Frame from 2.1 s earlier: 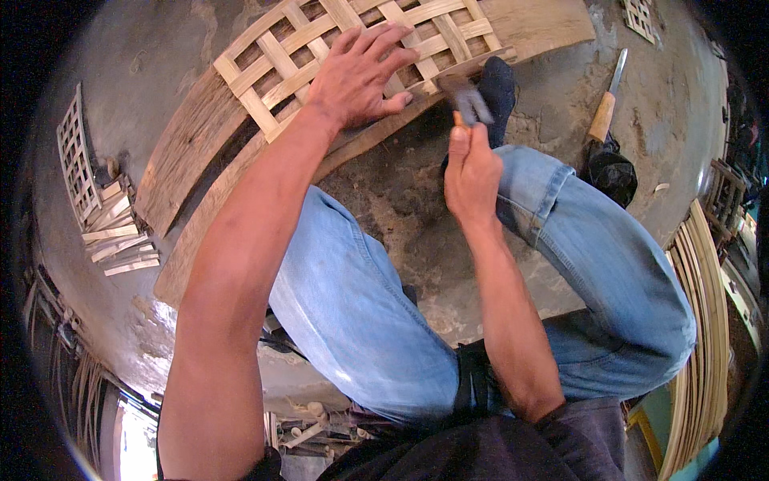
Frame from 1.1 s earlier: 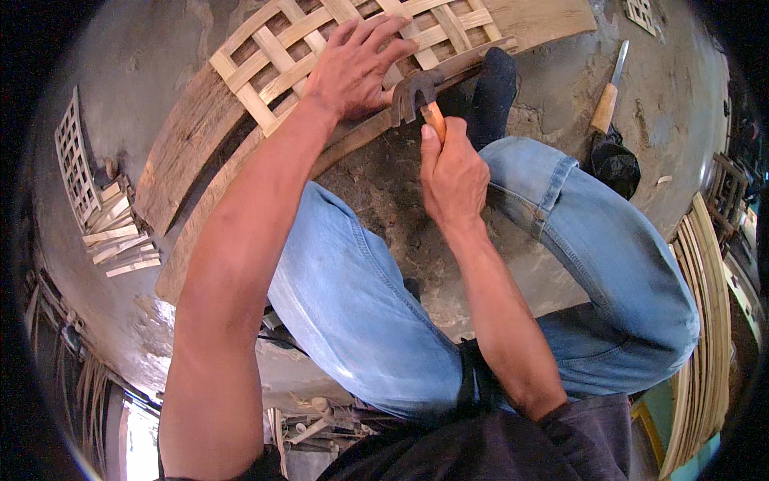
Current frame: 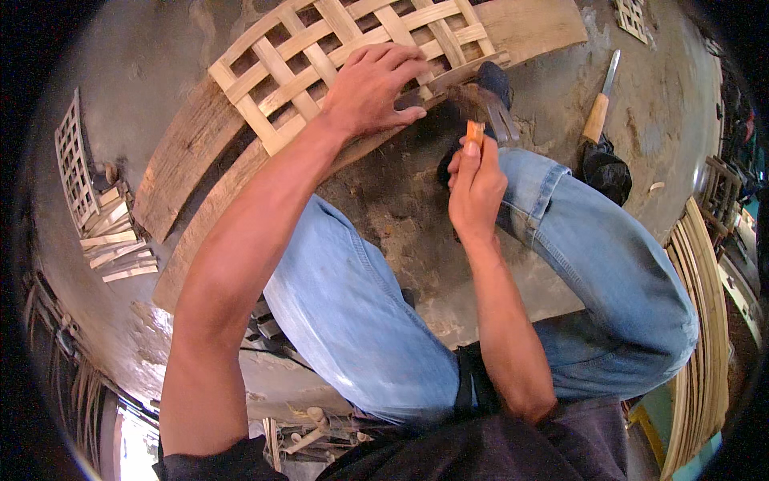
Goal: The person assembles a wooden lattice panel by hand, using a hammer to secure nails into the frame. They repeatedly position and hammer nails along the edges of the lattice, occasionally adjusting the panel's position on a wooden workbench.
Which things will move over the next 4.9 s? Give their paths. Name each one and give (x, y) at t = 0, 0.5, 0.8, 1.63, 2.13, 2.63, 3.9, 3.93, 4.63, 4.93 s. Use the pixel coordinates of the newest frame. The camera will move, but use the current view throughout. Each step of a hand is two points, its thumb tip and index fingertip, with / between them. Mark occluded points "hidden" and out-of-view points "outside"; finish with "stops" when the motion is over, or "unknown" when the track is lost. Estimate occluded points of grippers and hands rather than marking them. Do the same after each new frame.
claw hammer with orange and green handle: (475, 135) (477, 138) (463, 130) (453, 131) (451, 132) (413, 144) (457, 137) (465, 139) (452, 137) (417, 138)
left hand: (416, 109)/(429, 65) (415, 109)/(415, 43) (414, 106)/(417, 41) (408, 106)/(409, 40) (406, 109)/(407, 42) (402, 99)/(409, 40) (402, 119)/(408, 46) (402, 120)/(408, 46) (403, 118)/(409, 42) (387, 89)/(406, 40)
right hand: (469, 142)/(465, 144) (461, 137)/(468, 133) (455, 136)/(461, 130) (448, 133)/(458, 127) (447, 136)/(458, 127) (412, 155)/(427, 150) (449, 144)/(456, 138) (455, 146)/(460, 139) (444, 136)/(458, 130) (406, 147)/(427, 149)

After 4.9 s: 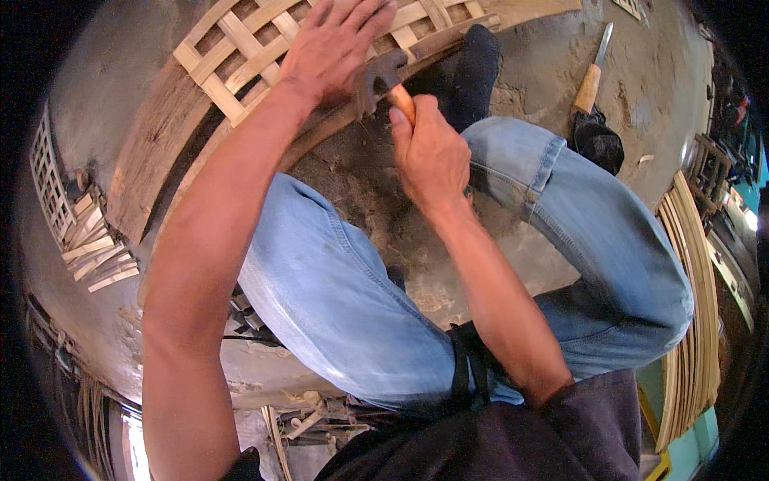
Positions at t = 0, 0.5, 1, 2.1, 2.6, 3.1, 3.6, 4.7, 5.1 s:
claw hammer with orange and green handle: (402, 105) (449, 107) (480, 109) (469, 104) (509, 100) (507, 96) (501, 94) (423, 112) (439, 90)
left hand: (368, 53)/(389, 1) (381, 75)/(391, 1) unknown
right hand: (390, 114)/(413, 116) (426, 104)/(440, 107) (455, 104)/(464, 100) (447, 103)/(458, 88) (495, 91)/(474, 101) (468, 90)/(463, 96) (474, 97)/(465, 108) (429, 126)/(444, 108) (441, 112)/(459, 96)

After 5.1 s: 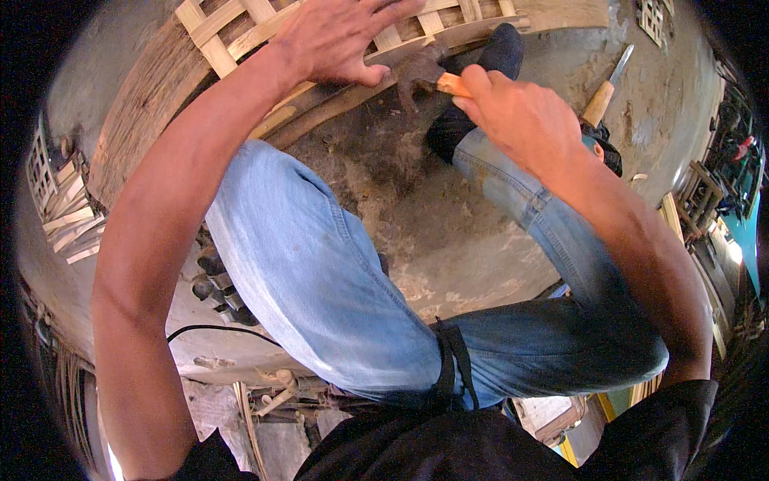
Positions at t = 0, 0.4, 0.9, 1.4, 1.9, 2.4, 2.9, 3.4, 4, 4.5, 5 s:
claw hammer with orange and green handle: (457, 87) (429, 115) (463, 109) (516, 93) (507, 89) (490, 88) (492, 99) (501, 117) (473, 87) (469, 68) (686, 57)
woven bamboo lattice panel with edge strip: (334, 12) (335, 12) (336, 13) outside (335, 6) (339, 5) (338, 2) (335, 4) (334, 7) (334, 6) outside
right hand: (455, 110)/(476, 96) (446, 116)/(467, 102) (472, 121)/(490, 103) (525, 72)/(497, 87) (509, 68)/(486, 88) (508, 70)/(483, 90) (482, 94)/(489, 99) (459, 100)/(474, 83) (458, 92)/(469, 85) (469, 73)/(481, 73) (698, 80)/(689, 66)

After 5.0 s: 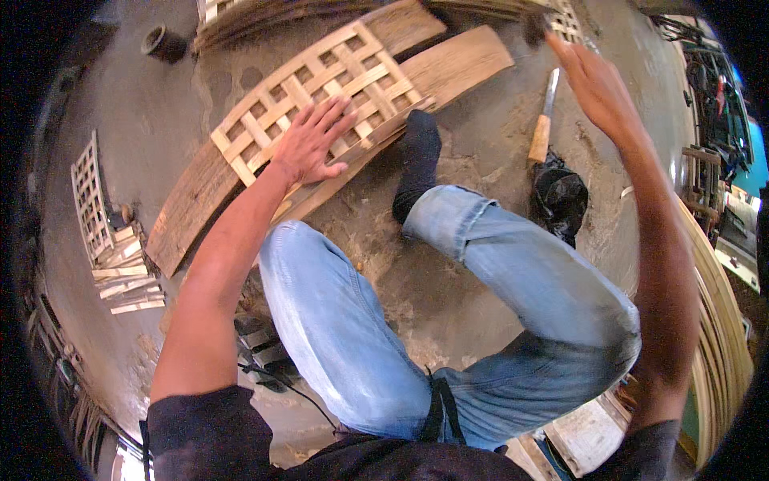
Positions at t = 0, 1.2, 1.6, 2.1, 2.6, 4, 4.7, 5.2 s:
claw hammer with orange and green handle: (558, 48) (507, 231) stops
woven bamboo lattice panel with edge strip: (317, 106) (335, 102) (337, 110) (335, 112) (332, 112) (332, 116) (340, 121) (343, 120)
small metal nail: hidden hidden hidden hidden hidden (467, 106) (433, 103) (430, 103)
left hand: (349, 162)/(363, 111) (376, 121)/(372, 97) (411, 126)/(404, 106) (408, 125)/(403, 107) (411, 126)/(408, 107) (420, 125)/(413, 109) stops
right hand: (563, 59)/(562, 54) (561, 203)/(566, 206) (554, 204)/(558, 201) (556, 202)/(561, 201) (559, 205)/(565, 196) (481, 109)/(476, 99) (436, 102)/(434, 97) (434, 103)/(432, 95)

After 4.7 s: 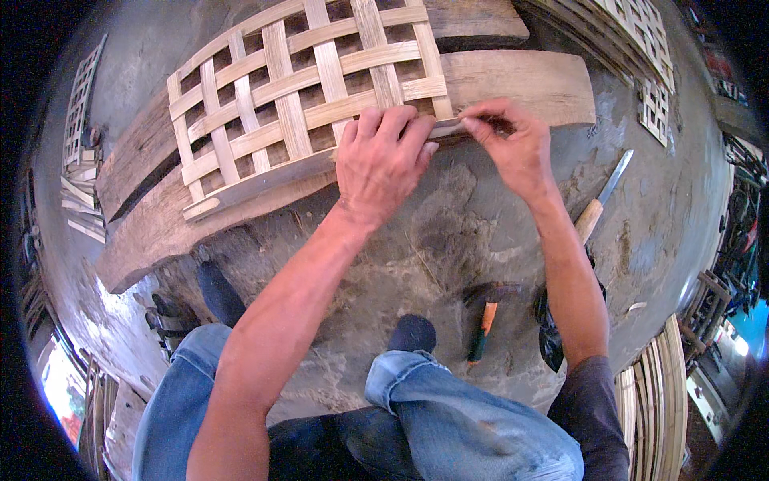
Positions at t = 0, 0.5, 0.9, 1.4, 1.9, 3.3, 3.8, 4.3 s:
woven bamboo lattice panel with edge strip: (305, 102) (310, 103) (309, 107) (308, 109) (308, 113) (297, 142) stops
left hand: (430, 150)/(429, 123) (427, 149)/(427, 122) (430, 148)/(428, 122) (429, 144)/(430, 117) (444, 128)/(445, 102) (234, 167)/(230, 150) (224, 180)/(219, 163) (222, 178)/(220, 163)
right hand: (466, 122)/(466, 113) (461, 122)/(464, 110) (459, 129)/(460, 116) (458, 127)/(456, 116) (467, 125)/(459, 111) (361, 309)/(358, 301) (333, 316)/(332, 311) (329, 321)/(328, 316)

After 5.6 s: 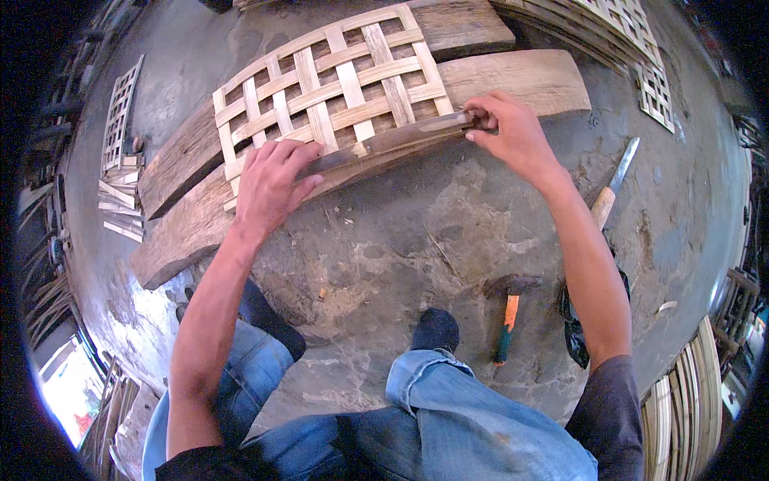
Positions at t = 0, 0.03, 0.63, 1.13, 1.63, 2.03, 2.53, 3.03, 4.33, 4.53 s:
woven bamboo lattice panel with edge strip: (330, 99) (331, 99) (317, 87) (331, 90) (333, 92) (337, 93) (334, 88) (335, 87) (339, 76) (326, 85)
left hand: (313, 179)/(318, 148) (312, 180)/(317, 148) (294, 162)/(313, 128) (374, 154)/(375, 117) (427, 137)/(433, 113) (427, 141)/(434, 116) (425, 142)/(434, 116) (425, 136)/(430, 114) (425, 135)/(429, 120) (420, 133)/(423, 119)
right hand: (473, 139)/(471, 108) (472, 137)/(469, 107) (474, 123)/(470, 98) (475, 128)/(467, 98) (469, 131)/(465, 105) (468, 135)/(464, 109) (466, 135)/(461, 110) (464, 133)/(459, 109) outside (537, 210)/(545, 199)

